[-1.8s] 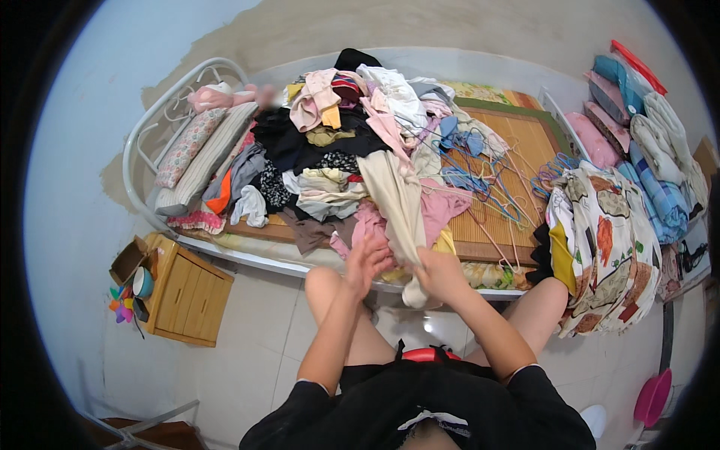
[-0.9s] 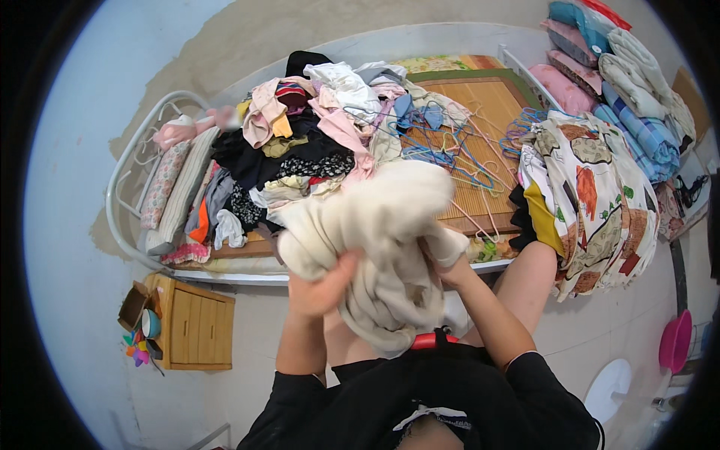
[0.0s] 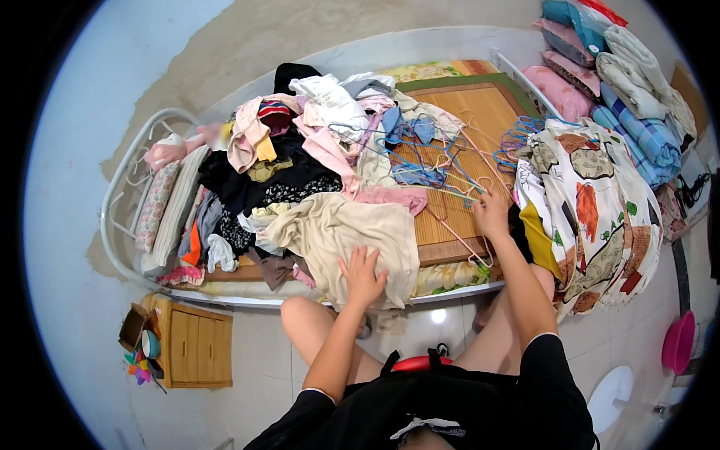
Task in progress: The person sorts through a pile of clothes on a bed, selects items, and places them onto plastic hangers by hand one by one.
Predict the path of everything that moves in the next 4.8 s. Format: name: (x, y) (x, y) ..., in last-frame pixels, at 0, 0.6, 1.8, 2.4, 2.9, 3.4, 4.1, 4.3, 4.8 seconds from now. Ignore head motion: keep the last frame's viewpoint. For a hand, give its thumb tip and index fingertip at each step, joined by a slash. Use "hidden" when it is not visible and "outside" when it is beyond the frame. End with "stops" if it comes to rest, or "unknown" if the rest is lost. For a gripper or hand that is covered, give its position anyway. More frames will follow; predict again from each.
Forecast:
beige long-sleeved top: (349, 238) (349, 238) (359, 248) (369, 250) (354, 265) (354, 280) (411, 317) (397, 321) (393, 315)
light green plastic hanger: (452, 180) (453, 189) (453, 212) stops
left hand: (384, 272)/(376, 251) (385, 274)/(374, 256) (303, 245)/(298, 242) (299, 251)/(304, 253) (368, 292)/(357, 282) (389, 316)/(390, 311) (396, 334)/(403, 323) (386, 306)/(399, 291) (360, 292)/(349, 285)
right hand: (476, 203)/(482, 200) (469, 203)/(464, 213) (407, 233)/(419, 230) (475, 185)/(450, 184) (406, 254)/(399, 243) (419, 286)/(393, 300) (443, 326)/(430, 315) (421, 357)/(405, 338) (432, 342)/(424, 328)

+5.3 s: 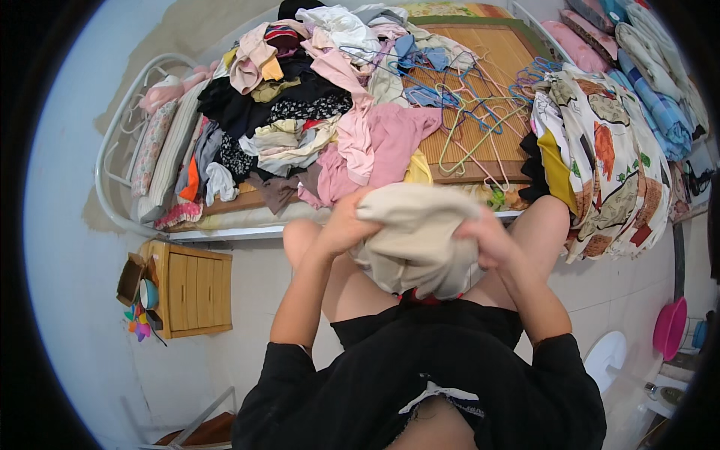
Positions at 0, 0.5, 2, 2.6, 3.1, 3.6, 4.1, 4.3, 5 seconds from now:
beige long-sleeved top: (419, 236) (414, 240) (460, 241) (465, 241) (452, 250) (441, 245) (402, 236) (411, 242) (412, 251)
light green plastic hanger: (472, 129) (472, 129) (472, 129) (472, 129) (472, 129) (472, 129) (472, 129) (472, 129) (475, 115)
left hand: (390, 224)/(388, 199) (399, 211)/(403, 198) (430, 253)/(433, 237) (433, 239)/(451, 241) (396, 226)/(411, 202) (399, 235)/(423, 241) (376, 222)/(401, 214) (376, 224)/(404, 214) (388, 224)/(408, 214)
right hand: (453, 230)/(435, 208) (439, 274)/(415, 236) (489, 223)/(461, 210) (498, 229)/(466, 211) (469, 229)/(445, 215) (435, 235)/(428, 224) (402, 255)/(417, 226) (399, 237)/(404, 210) (441, 153)/(456, 144)

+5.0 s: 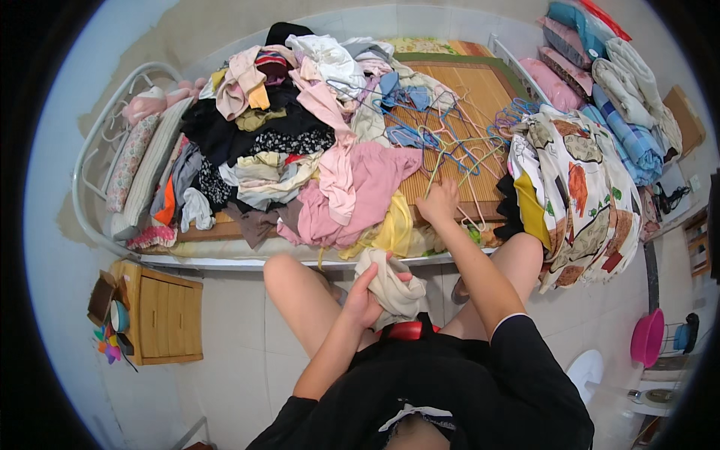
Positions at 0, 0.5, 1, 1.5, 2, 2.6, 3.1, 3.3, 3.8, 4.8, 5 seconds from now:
beige long-sleeved top: (394, 290) (376, 284) (374, 278) (394, 277) (427, 233) (423, 237) (429, 238) (433, 227) (418, 212) (401, 237) (415, 228)
light green plastic hanger: (456, 157) (452, 183) (422, 223) (440, 280) (426, 294) (417, 264) (392, 262) (373, 247) (330, 199) (337, 222) (371, 219)
left hand: (372, 264)/(390, 254) (343, 253)/(362, 245) (351, 242)/(369, 235) (401, 257)/(403, 243) (357, 232)/(365, 221) (369, 231)/(381, 242) (324, 248)/(346, 253) (299, 243)/(320, 244) (262, 218)/(281, 206) (256, 207)/(280, 210) (312, 212)/(328, 206)
right hand: (421, 194)/(436, 185) (459, 265)/(462, 256) (439, 313)/(439, 304) (418, 256)/(415, 252) (488, 204)/(455, 200) (447, 190)/(430, 187) (492, 203)/(474, 194) (514, 219)/(491, 206) (500, 293)/(468, 256) (404, 292)/(419, 246) (371, 301)/(372, 250)

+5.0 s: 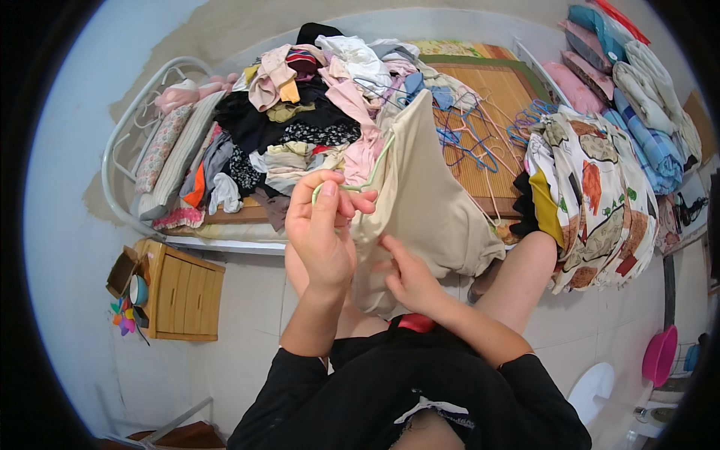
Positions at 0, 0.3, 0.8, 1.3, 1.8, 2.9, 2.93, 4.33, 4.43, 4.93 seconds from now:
beige long-sleeved top: (422, 208) (421, 202) (425, 241) (437, 252) (416, 244) (423, 167) (420, 166) (593, 152) (616, 144) (603, 171)
light green plastic hanger: (371, 182) (356, 177) (458, 171) (425, 198) (394, 190) (350, 120) (343, 118) hidden hidden hidden
left hand: (326, 182)/(340, 179) (317, 187)/(325, 172) (327, 201)/(319, 182) (358, 234)/(355, 234) (336, 229)/(333, 224) (331, 184)/(348, 174) (325, 186)/(342, 175) (496, 123)/(503, 117) (529, 107)/(537, 105) (476, 202)/(478, 189)
right hand: (381, 280)/(385, 233) (377, 273)/(378, 235) (524, 247)/(504, 226) (497, 236)/(489, 228) (501, 226)/(496, 221) (401, 276)/(401, 263) (414, 269)/(412, 257) (663, 219)/(678, 212) (674, 206)/(689, 202) (531, 225)/(535, 214)

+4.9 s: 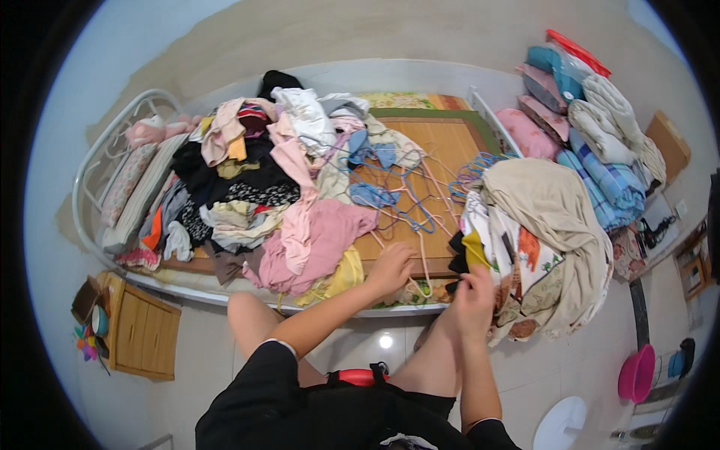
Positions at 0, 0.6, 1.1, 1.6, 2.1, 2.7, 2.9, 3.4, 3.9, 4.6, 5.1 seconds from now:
white shirt: (311, 121) (311, 121) (311, 121) (311, 121) (304, 120) (314, 214) (315, 215) (289, 229) (311, 209) stops
white textured garment: hidden hidden hidden (302, 131) (302, 131) (302, 131) (302, 131) (302, 131) (280, 194) (329, 287) (300, 312)
light pink garment: (299, 197) (299, 197) (301, 195) (289, 193) (287, 194) (285, 165) stops
left hand: (412, 263)/(414, 250) (313, 253)/(309, 235) (317, 266)/(323, 262) (312, 233)/(305, 220) (313, 235)/(308, 223) (301, 224)/(298, 219) (309, 226)/(306, 222) (291, 220)/(286, 219) (283, 212)/(296, 212) (302, 351)/(305, 328) (257, 295)/(251, 287)
right hand: (465, 286)/(469, 275) (420, 250)/(418, 240) (310, 198)/(313, 188) (331, 143)/(338, 136) (325, 140)/(326, 141) (330, 240)/(342, 220) (327, 251)/(327, 243) (334, 153)/(336, 153) (312, 299)/(316, 298) (342, 265)/(358, 238) (315, 304)/(311, 292)

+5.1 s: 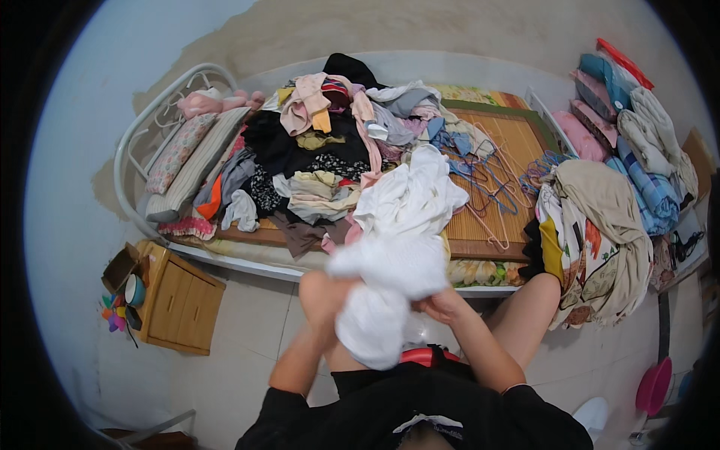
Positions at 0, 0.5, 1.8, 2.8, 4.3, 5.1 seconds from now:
white shirt: (414, 197) (416, 209) (423, 210) (423, 227) (425, 224) (421, 234)
white textured garment: (385, 287) (293, 171) stops
pale pink plastic hanger: (492, 219) (492, 219) (503, 216) (470, 233) (538, 236) (463, 240)
left hand: (341, 267)/(332, 259) (373, 241)/(366, 235) (396, 253)/(387, 238) (409, 264)/(403, 253) (437, 257)/(428, 229) (370, 247)/(366, 236)
right hand: (413, 276)/(404, 265) (440, 273)/(438, 271) (518, 266)/(513, 255) (490, 276)/(483, 266) (536, 297)/(533, 277) (480, 315)/(467, 303)

